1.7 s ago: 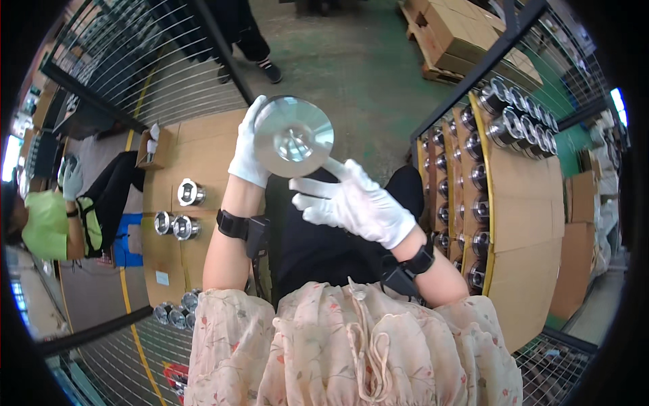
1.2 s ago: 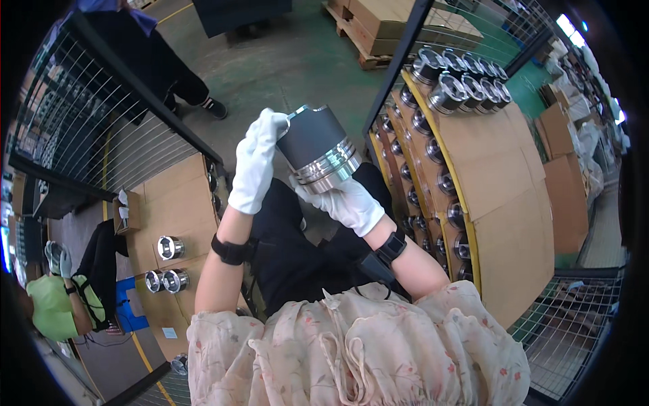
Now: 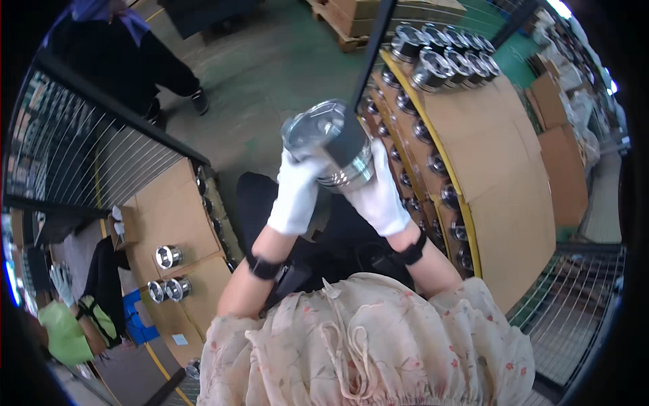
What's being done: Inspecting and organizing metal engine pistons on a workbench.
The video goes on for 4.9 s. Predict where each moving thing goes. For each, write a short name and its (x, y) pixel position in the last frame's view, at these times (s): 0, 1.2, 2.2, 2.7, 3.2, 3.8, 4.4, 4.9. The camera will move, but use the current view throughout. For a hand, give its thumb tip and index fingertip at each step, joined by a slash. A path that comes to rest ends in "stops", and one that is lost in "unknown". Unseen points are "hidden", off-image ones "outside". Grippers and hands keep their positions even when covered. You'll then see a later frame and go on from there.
metal piston with dark skirt: (330, 145) (485, 125) (499, 72) hidden hidden hidden (502, 69) (502, 69)
metal piston with dark skirt: hidden hidden hidden (244, 322) (249, 306) (196, 227) (302, 173) (303, 183)
left hand: (318, 147)/(313, 121) (378, 138)/(360, 106) (227, 188)/(219, 185) (256, 288)/(255, 292) (235, 308)/(235, 300) (191, 232)/(194, 220) (286, 186)/(281, 186) (296, 166)/(311, 159)
right hand: (380, 141)/(347, 128) (495, 116)/(482, 123) (503, 58)/(504, 61) (425, 59)/(416, 44) (352, 164)/(347, 151) (307, 207)/(298, 195) (348, 153)/(303, 160) (308, 203)/(321, 134)

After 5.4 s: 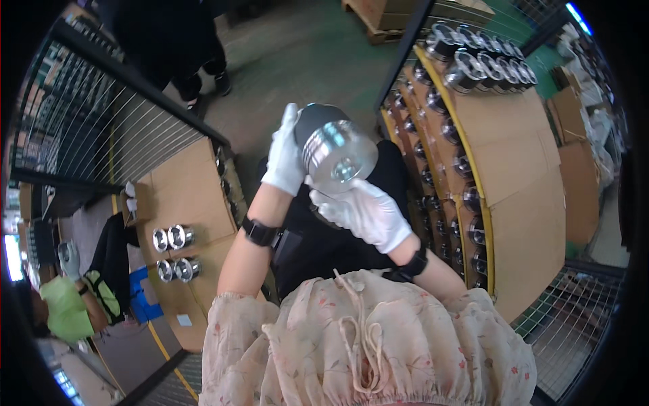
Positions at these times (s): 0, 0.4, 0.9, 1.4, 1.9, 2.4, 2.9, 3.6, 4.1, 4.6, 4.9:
metal piston with dark skirt: (334, 148) (362, 146) (345, 151) (347, 155) (396, 163) (505, 125) (561, 98) (520, 68) (523, 56) stops
left hand: (291, 107)/(318, 111) (303, 135)/(315, 124) (321, 155)/(335, 145) (347, 166)/(326, 139) (398, 194)/(364, 115) (390, 128)/(383, 92) (314, 100)/(304, 105) (323, 68)/(311, 72) (298, 119)/(286, 131) (242, 204)/(243, 214) (267, 275)/(268, 280)
right hand: (355, 178)/(318, 181) (371, 156)/(344, 150) (376, 171)/(374, 128) (364, 169)/(372, 136) (438, 165)/(427, 131) (516, 123)/(506, 123) (555, 89)/(554, 94) (512, 62)/(510, 65) (522, 55)/(522, 61) (343, 69)/(334, 81) (312, 118)/(305, 119)

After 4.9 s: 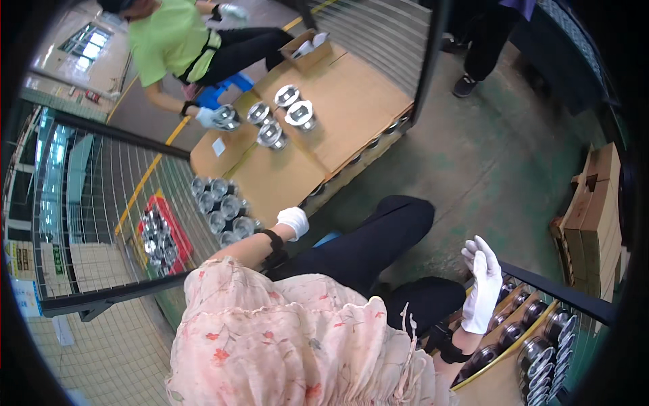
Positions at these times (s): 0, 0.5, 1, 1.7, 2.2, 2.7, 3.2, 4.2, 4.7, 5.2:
metal piston with dark skirt: (232, 207) (232, 207) (238, 188) (274, 136) (456, 226) (472, 299) (482, 287) (452, 343) (456, 400) outside
left hand: (304, 221)/(299, 222) (239, 185)/(230, 185) (245, 181)/(242, 184) (253, 116)/(272, 113) (471, 148)/(486, 180) (489, 266)/(502, 251) (463, 262)/(483, 252) (425, 338)/(487, 310) (451, 344)/(487, 320) (452, 211)/(454, 196)
right hand: (482, 254)/(479, 240) (428, 296)/(432, 283) (411, 301)/(417, 289) (391, 283)/(395, 270) (435, 300)/(437, 254) (454, 291)/(458, 261) (457, 305)/(507, 294) (476, 347)/(493, 323) outside/(466, 396) outside

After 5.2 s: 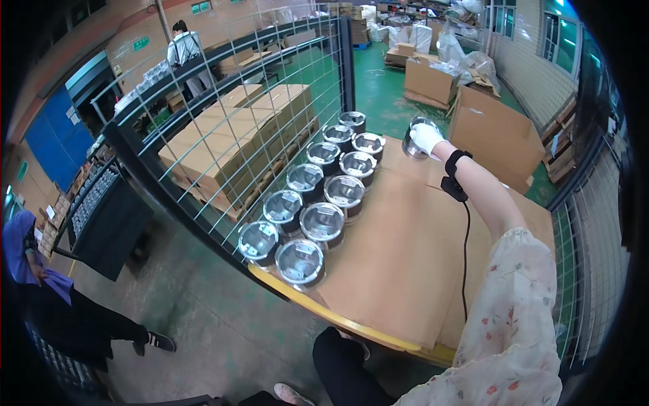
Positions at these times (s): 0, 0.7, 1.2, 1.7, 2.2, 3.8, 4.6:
metal piston with dark skirt: (419, 139) (372, 125) (387, 133) stops
right hand: (410, 136)/(410, 136) (376, 130)/(377, 130) (377, 109)/(375, 101) (271, 389)/(260, 387) (351, 388)/(357, 378) (280, 397)/(283, 394) (294, 379)/(291, 377)

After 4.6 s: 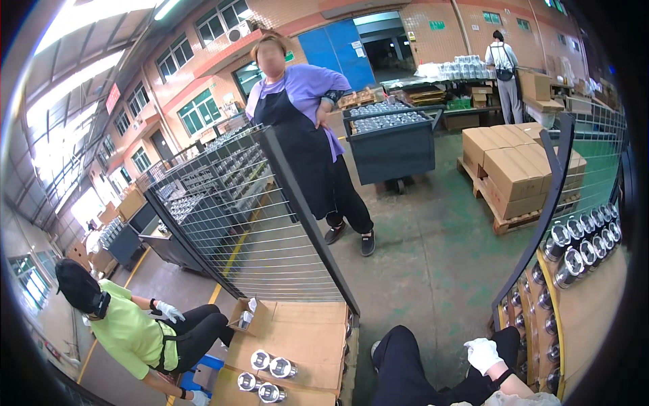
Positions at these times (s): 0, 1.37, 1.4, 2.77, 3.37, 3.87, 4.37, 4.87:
metal piston with dark skirt: hidden (563, 321) (565, 317) (582, 301) stops
left hand: outside/(268, 403) (573, 309)/(574, 312) (575, 306)/(576, 308) (269, 389)/(264, 384) (268, 393)/(263, 390) (301, 332)/(303, 328) (327, 307)/(328, 303) (322, 330)/(321, 323)
right hand: (470, 351)/(465, 349) (573, 353)/(577, 347) (573, 353)/(578, 346) (519, 307)/(517, 292) (518, 338)/(520, 320) (500, 348)/(501, 339) (507, 351)/(510, 341) (545, 194)/(546, 167)

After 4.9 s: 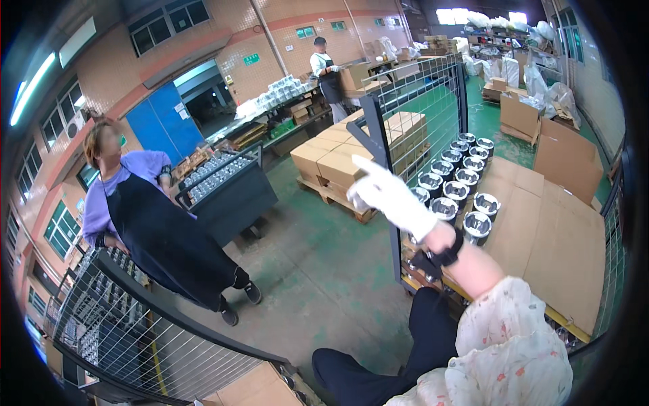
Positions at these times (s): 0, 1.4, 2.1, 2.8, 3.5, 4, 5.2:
metal piston with dark skirt: outside outside outside outside outside outside (527, 163)
metal piston with dark skirt: outside outside outside outside outside outside (355, 324)
left hand: (262, 397)/(257, 391) (493, 181)/(495, 185) (459, 220)/(464, 217) outside outside outside (343, 324)/(326, 330)
right hand: (362, 189)/(357, 162) (542, 255)/(543, 249) (543, 256)/(543, 247) (378, 307)/(363, 301) (429, 310)/(414, 304) (393, 352)/(384, 346) (518, 163)/(518, 166)

